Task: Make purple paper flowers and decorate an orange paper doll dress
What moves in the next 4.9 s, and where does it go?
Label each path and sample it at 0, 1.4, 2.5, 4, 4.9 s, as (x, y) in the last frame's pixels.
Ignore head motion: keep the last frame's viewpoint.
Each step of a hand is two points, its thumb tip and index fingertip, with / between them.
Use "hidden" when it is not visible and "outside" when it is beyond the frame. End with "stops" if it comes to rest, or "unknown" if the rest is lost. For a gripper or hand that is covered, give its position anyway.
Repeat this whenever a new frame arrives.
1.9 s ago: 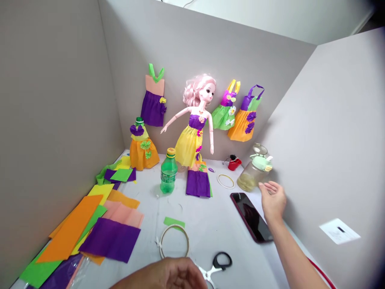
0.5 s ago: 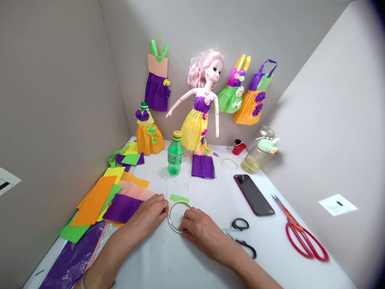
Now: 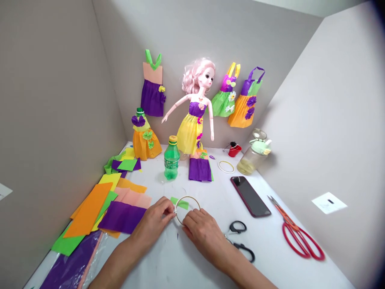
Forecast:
thin tape roll: (188, 211) (181, 237) stops
small green paper strip: (179, 203) (163, 229) (158, 185) hidden hidden
left hand: (174, 213)/(171, 217) (158, 220)/(157, 222) (153, 189)/(148, 194) (173, 209)/(171, 213) (185, 228)/(197, 213)
right hand: (187, 224)/(187, 229) (174, 226)/(170, 229) (165, 186)/(164, 185) (172, 206)/(170, 212) (189, 223)/(185, 220)

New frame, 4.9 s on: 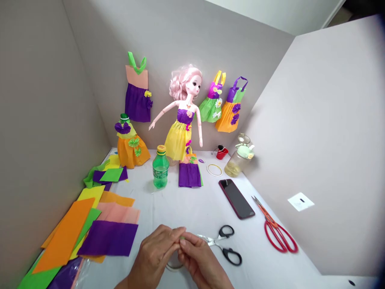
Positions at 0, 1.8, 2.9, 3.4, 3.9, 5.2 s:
thin tape roll: (174, 257) (185, 254) (177, 249) stops
purple and peach paper dress with yellow straps: (190, 172) (190, 172) hidden (227, 195) (257, 242) (194, 163)
black-handled scissors: (217, 242) (217, 242) (217, 242) (217, 242) (217, 242) (220, 234)
left hand: (176, 243)/(188, 227) (197, 252)/(198, 241) (183, 235)/(185, 225) (181, 236)/(182, 226) (183, 237)/(185, 229) (137, 232)/(146, 216)

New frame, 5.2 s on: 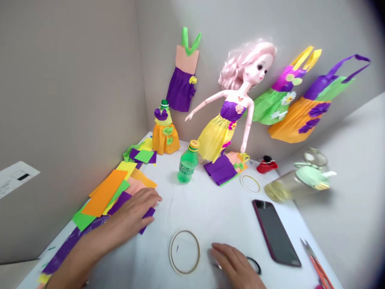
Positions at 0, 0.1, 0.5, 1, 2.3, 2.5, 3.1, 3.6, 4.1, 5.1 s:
thin tape roll: (185, 252) (185, 252) (188, 254) (203, 205) stops
black-handled scissors: (239, 266) (237, 269) (248, 266) stops
left hand: (153, 219)/(164, 207) (148, 216)/(160, 203) (178, 247)/(194, 234) (183, 220)/(189, 206) (186, 227)/(193, 217) (185, 226)/(192, 216) (182, 226)/(191, 216) stops
right hand: (223, 282)/(212, 252) (233, 274)/(221, 255) (190, 273)/(187, 232) (257, 227)/(279, 217) (262, 194)/(264, 190) unknown

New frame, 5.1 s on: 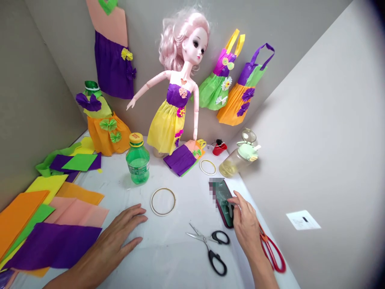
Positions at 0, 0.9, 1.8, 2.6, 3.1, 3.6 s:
folded orange paper sheet: (18, 219) (18, 219) (18, 219) outside (115, 248) (139, 248)
left hand: (138, 235)/(147, 220) (59, 230)/(75, 198) (86, 246)/(97, 225) (0, 230)/(3, 225) (106, 238)/(104, 241) (133, 228)/(134, 229)
right hand: (236, 206)/(232, 191) (204, 218)/(201, 208) (158, 245)/(148, 244) (165, 237)/(158, 244) (166, 235)/(159, 224) (181, 220)/(161, 214)

